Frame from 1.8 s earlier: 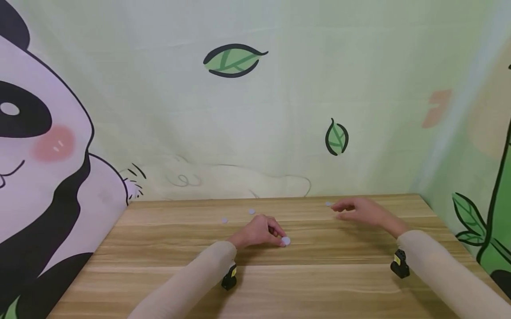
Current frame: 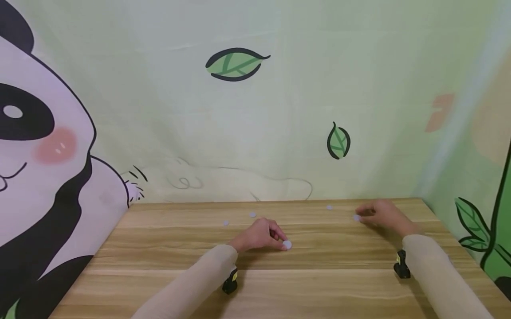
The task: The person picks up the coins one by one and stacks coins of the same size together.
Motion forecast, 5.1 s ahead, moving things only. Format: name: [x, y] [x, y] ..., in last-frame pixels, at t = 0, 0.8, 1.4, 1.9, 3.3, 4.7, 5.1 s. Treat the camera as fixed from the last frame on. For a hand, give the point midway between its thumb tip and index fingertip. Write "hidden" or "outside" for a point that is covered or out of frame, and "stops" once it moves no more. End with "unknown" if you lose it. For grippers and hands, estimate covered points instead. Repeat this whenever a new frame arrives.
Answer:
medium silver coin: [358, 218] [357, 219] [356, 219] [356, 219] [346, 215] [336, 222] [333, 226]
right hand: [345, 211] [344, 212] [344, 214] [343, 214] [336, 212] [327, 218] [324, 221]

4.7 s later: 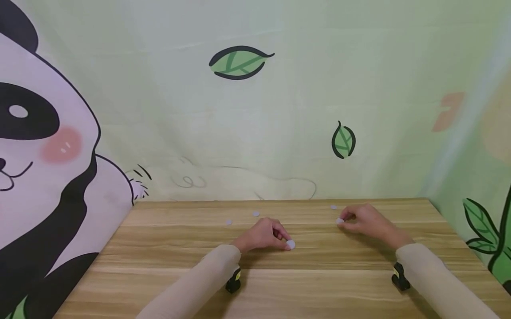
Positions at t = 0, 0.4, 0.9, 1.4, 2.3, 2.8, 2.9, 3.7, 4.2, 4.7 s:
medium silver coin: [340, 222] [337, 225] [331, 229] [326, 234] [316, 244] stops
right hand: [331, 218] [328, 220] [322, 223] [317, 229] [309, 238] stops

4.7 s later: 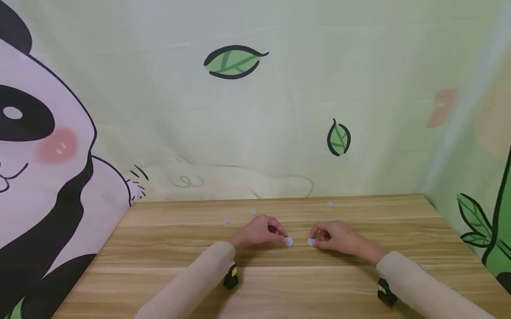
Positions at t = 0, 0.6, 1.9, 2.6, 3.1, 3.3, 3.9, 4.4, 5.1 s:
left hand: [282, 233] [257, 204] [251, 208] [251, 208] [252, 208] [252, 207] [252, 208] [251, 206] [258, 207]

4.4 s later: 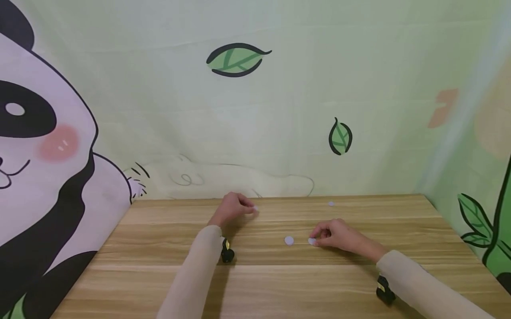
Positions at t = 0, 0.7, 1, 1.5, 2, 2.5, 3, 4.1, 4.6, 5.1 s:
medium silver coin: [255, 209] [262, 209] [264, 212] [269, 215] [273, 216] [278, 220] [286, 224] [302, 233] [306, 235] [309, 237]
left hand: [252, 205] [259, 207] [261, 209] [265, 212] [268, 213] [274, 216] [281, 221] [295, 228] [299, 230] [302, 232]

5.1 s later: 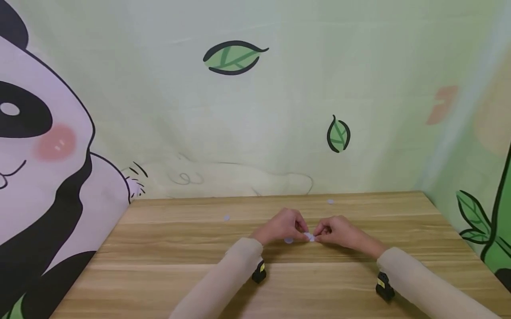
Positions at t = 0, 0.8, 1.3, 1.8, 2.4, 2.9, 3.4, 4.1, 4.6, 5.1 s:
right hand: [308, 231] [309, 232] [309, 233] [309, 235] [308, 233] [308, 230] [316, 200] [321, 195] stops

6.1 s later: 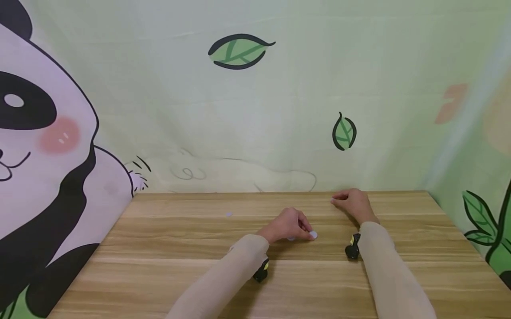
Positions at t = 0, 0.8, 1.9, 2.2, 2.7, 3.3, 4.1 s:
small silver coin: [333, 200] [333, 200] [335, 198] [336, 198] [336, 198] [337, 202] [331, 212]
right hand: [323, 196] [324, 196] [326, 194] [328, 195] [327, 196] [328, 198] [322, 209]

